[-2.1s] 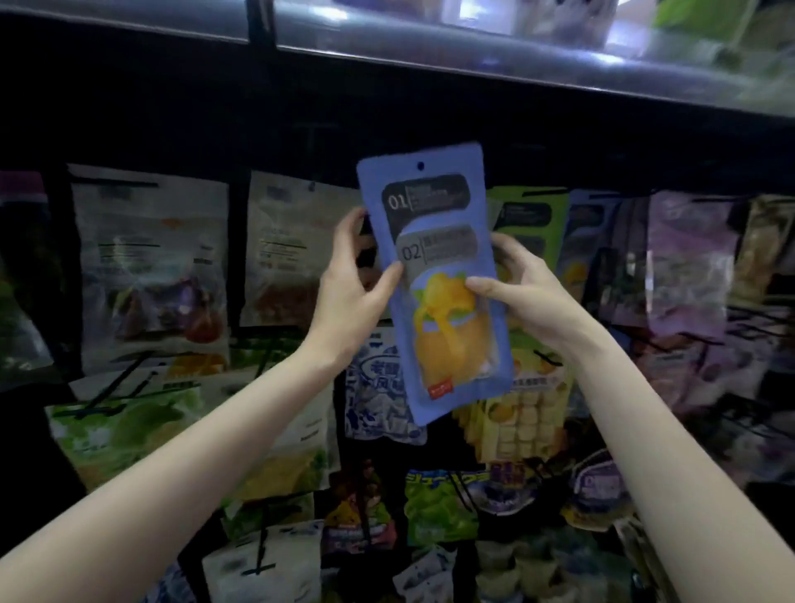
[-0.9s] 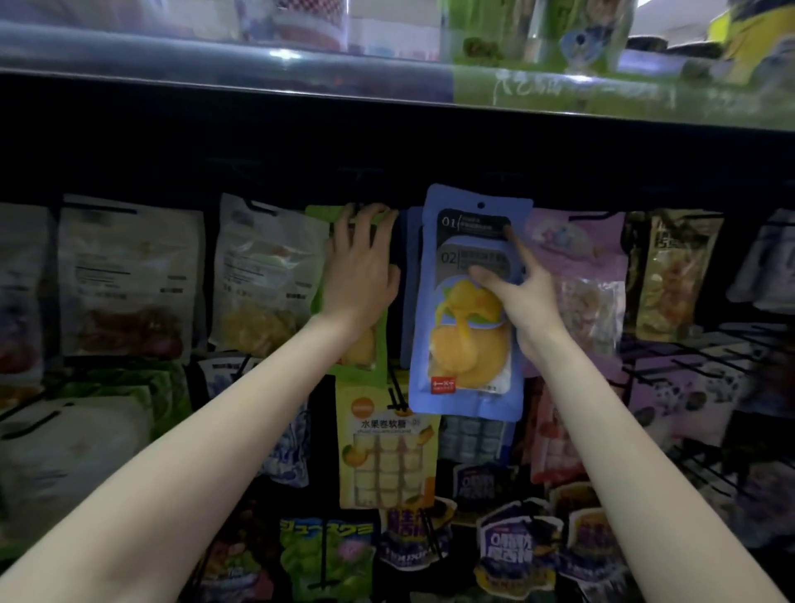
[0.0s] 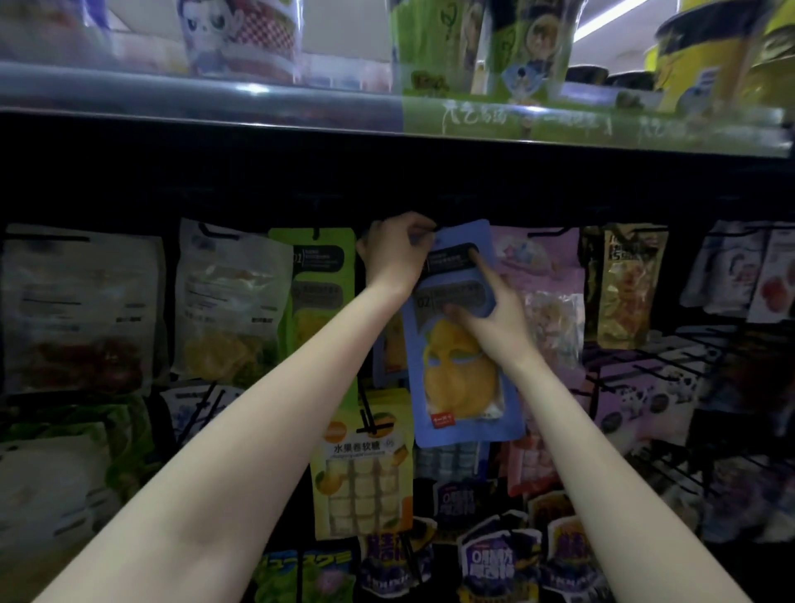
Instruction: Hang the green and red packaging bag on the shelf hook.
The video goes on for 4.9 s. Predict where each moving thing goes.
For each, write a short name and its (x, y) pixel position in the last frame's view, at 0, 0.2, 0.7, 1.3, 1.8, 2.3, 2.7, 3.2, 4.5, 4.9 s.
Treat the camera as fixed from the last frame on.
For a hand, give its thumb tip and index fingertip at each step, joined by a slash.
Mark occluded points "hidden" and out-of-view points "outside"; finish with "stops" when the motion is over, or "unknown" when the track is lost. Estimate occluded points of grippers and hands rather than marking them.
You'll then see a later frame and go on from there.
blue dried mango bag: (462, 333) (459, 330) (458, 328) (413, 328) stops
purple and yellow prune pouch: (395, 559) (395, 559) (395, 559) (395, 559) (395, 559) (405, 577) outside outside (588, 545) (579, 541)
left hand: (430, 228)/(432, 222) (435, 231)/(433, 216) (434, 213)/(437, 216) (387, 402)/(393, 378) (375, 584)/(386, 547) outside/(377, 574) outside/(443, 582) (591, 584)/(590, 573) (577, 543)/(573, 502) (575, 532)/(575, 507)
right hand: (445, 304)/(471, 252) (442, 305)/(468, 249) (452, 298)/(473, 243) (470, 402)/(472, 366) (444, 561)/(446, 525) (423, 553)/(416, 562) outside/(477, 599) (641, 586)/(629, 586) (620, 533)/(591, 509) (644, 499)/(621, 475)

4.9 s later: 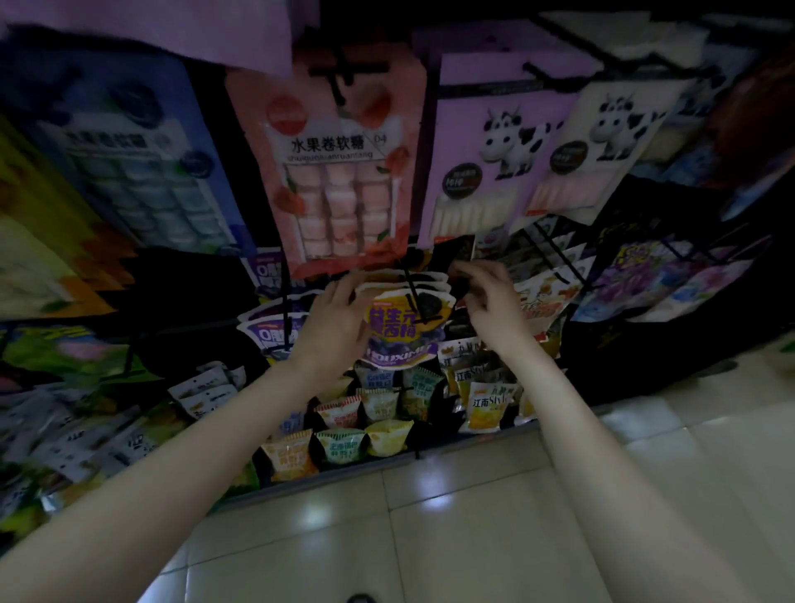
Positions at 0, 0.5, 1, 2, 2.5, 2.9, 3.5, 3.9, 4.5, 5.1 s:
left hand: (357, 326)/(372, 297) outside outside unknown
right hand: (470, 293)/(454, 261) (166, 262)/(142, 210) outside outside outside unknown

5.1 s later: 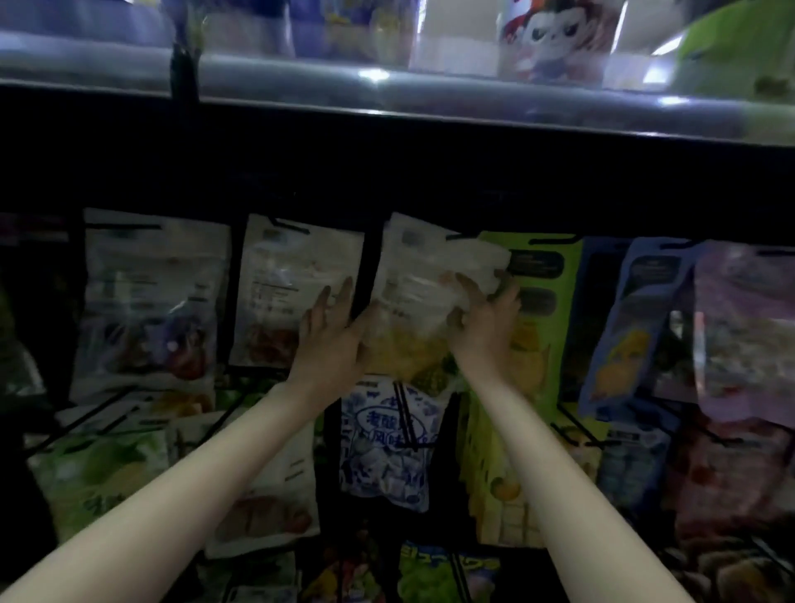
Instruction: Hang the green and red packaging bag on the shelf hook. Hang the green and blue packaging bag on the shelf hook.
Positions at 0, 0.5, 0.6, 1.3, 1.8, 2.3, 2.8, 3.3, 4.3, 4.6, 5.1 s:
white dried pineapple bag: (429, 311) (415, 301) stops
white bag of red dried plums: (261, 491) (262, 472) (265, 480) (315, 581) (267, 441) (233, 376) (277, 333) (274, 347) (268, 300) stops
green durian candy bag: (99, 479) (99, 479) (99, 479) (99, 479) (99, 479) (99, 479) (99, 479) (99, 479) (99, 479) (96, 502) (58, 556)
left hand: (370, 339)/(379, 292) (241, 421)/(257, 406) (223, 443)/(241, 430) (161, 470)/(183, 417) (145, 427)/(152, 340) (154, 301)/(148, 223) (230, 269)/(208, 192) (256, 278)/(269, 223) (102, 439)/(133, 405) (65, 454)/(103, 406) (32, 479)/(66, 434)
right hand: (459, 303)/(462, 267) (282, 442)/(280, 400) (281, 436)/(282, 406) (274, 431)/(277, 452) (205, 324)/(217, 358) (255, 280)/(244, 255) (311, 239)/(275, 216) (321, 253)/(308, 225) (217, 451)/(233, 402) (134, 491)/(169, 456) (64, 501)/(63, 502)

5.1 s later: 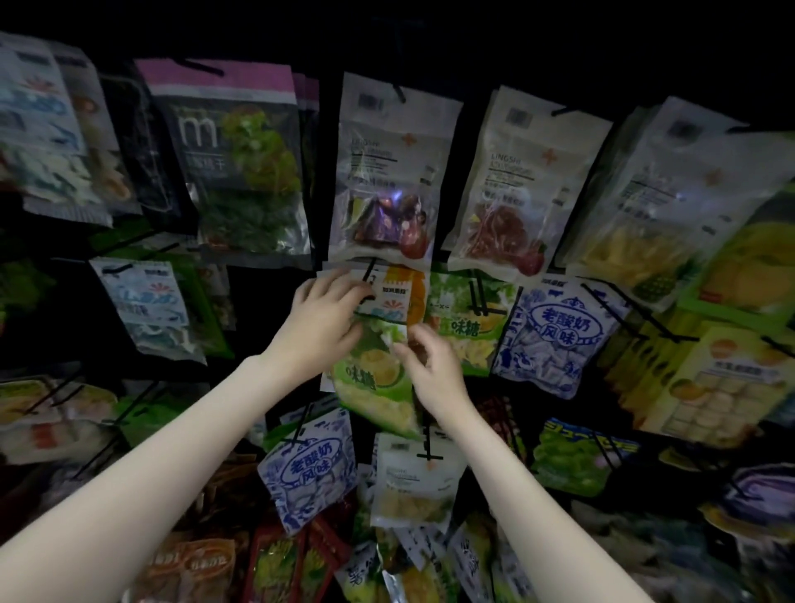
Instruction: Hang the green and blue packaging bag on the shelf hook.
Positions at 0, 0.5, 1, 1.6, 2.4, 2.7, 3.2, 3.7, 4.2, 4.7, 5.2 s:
green durian candy bag: (375, 377) (493, 402) (490, 376) (497, 366) (476, 342) stops
white dried pineapple bag: (416, 480) (416, 480) (416, 480) (416, 480) (416, 480) (416, 480) (422, 509) (447, 522) (423, 428) (540, 322) (598, 373)
left hand: (360, 318)/(371, 288) (438, 354)/(447, 334) (459, 350)/(477, 315) (449, 367)/(470, 324) (371, 417)/(398, 371) (384, 444)/(400, 411) (385, 465)/(399, 428) (417, 489)/(423, 460) (433, 363)/(417, 344) (429, 274)/(427, 261) (436, 267)/(436, 254)
right hand: (391, 338)/(386, 338) (531, 343)/(533, 330) (527, 326)/(511, 320) (523, 325)/(505, 320) (489, 383)/(490, 354) (449, 455)/(446, 427) (456, 477)/(450, 478) (473, 475)/(467, 471) (491, 374)/(497, 365) (636, 222)/(629, 214) (700, 266)/(685, 261)

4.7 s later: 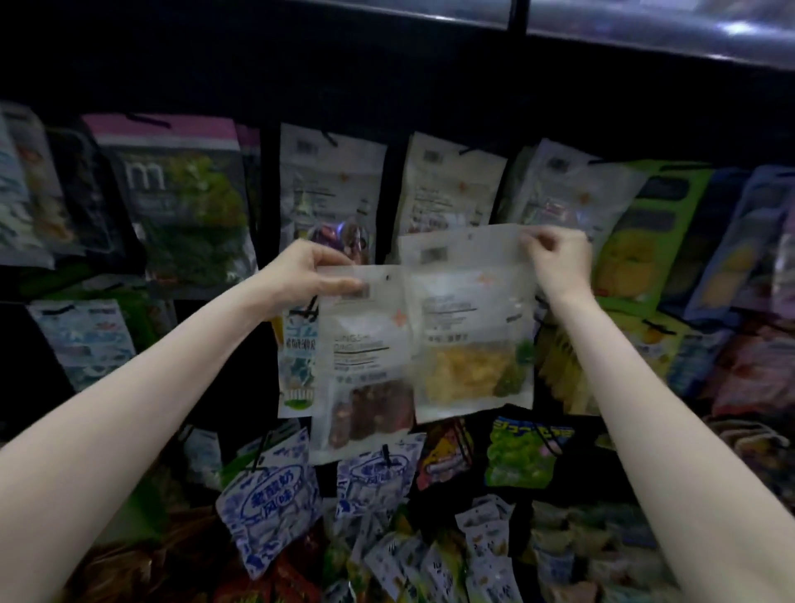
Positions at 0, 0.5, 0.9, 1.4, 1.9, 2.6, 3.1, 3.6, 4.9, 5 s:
white dried pineapple bag: (470, 323) (521, 361) (554, 314) (551, 286) (386, 269) (366, 266) (386, 313) (446, 292) (628, 237) (630, 237)
white bag of dark dried plums: (363, 363) (356, 357) (398, 341) (392, 313) (297, 239) (283, 244) (312, 222) (325, 219) (343, 216) (343, 216)
left hand: (366, 284)/(363, 274) (371, 278)/(371, 269) (392, 236)/(384, 224) (376, 207)/(367, 198) (301, 109)/(296, 101) (288, 112)/(294, 111) (309, 229)/(328, 196) (354, 223)/(359, 195) (615, 197)/(631, 142) (622, 191)/(639, 139)
right hand: (523, 233)/(519, 227) (571, 262)/(563, 260) (602, 227)/(595, 231) (592, 174)/(583, 175) (403, 143)/(395, 142) (388, 149)/(382, 157) (386, 191)/(379, 193) (500, 187)/(493, 181) (667, 205)/(694, 162) (666, 205)/(694, 160)

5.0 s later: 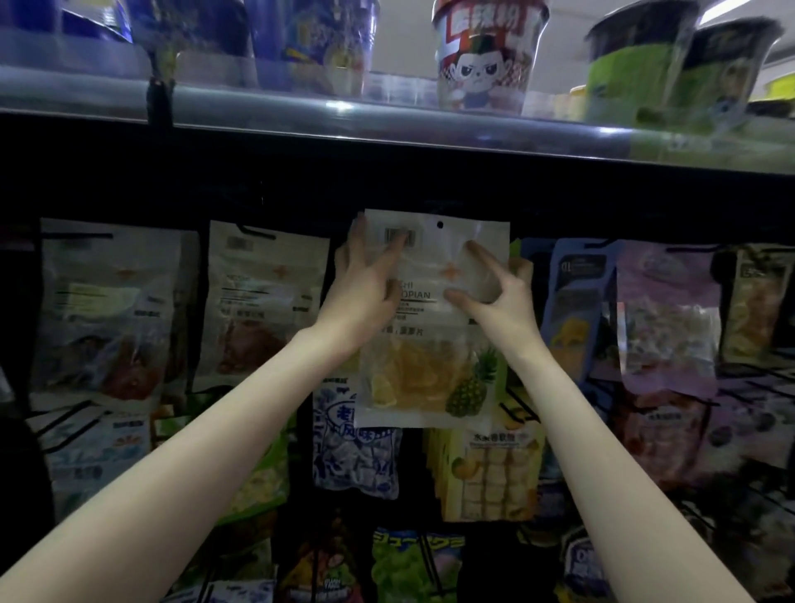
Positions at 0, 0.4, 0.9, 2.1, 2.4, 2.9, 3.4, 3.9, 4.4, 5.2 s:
white dried pineapple bag: (434, 321) (419, 348) (435, 331) (401, 307) (402, 314) stops
blue and white yogurt candy bag: outside outside outside outside outside outside outside outside (307, 578) (373, 494)
left hand: (395, 276)/(402, 221) (436, 275)/(442, 230) (415, 272)/(423, 231) (324, 362)/(341, 328) (209, 419)/(212, 390) (132, 579)/(142, 514) outside/(98, 598) outside/(184, 586) (256, 514)/(290, 473) (309, 456)/(344, 413)
right hand: (447, 288)/(472, 239) (433, 299)/(456, 255) (448, 291)/(471, 241) (408, 329)/(411, 287) (306, 395)/(295, 369) (232, 588)/(241, 545) outside outside/(242, 600) (373, 497)/(366, 488) (399, 440)/(393, 414)

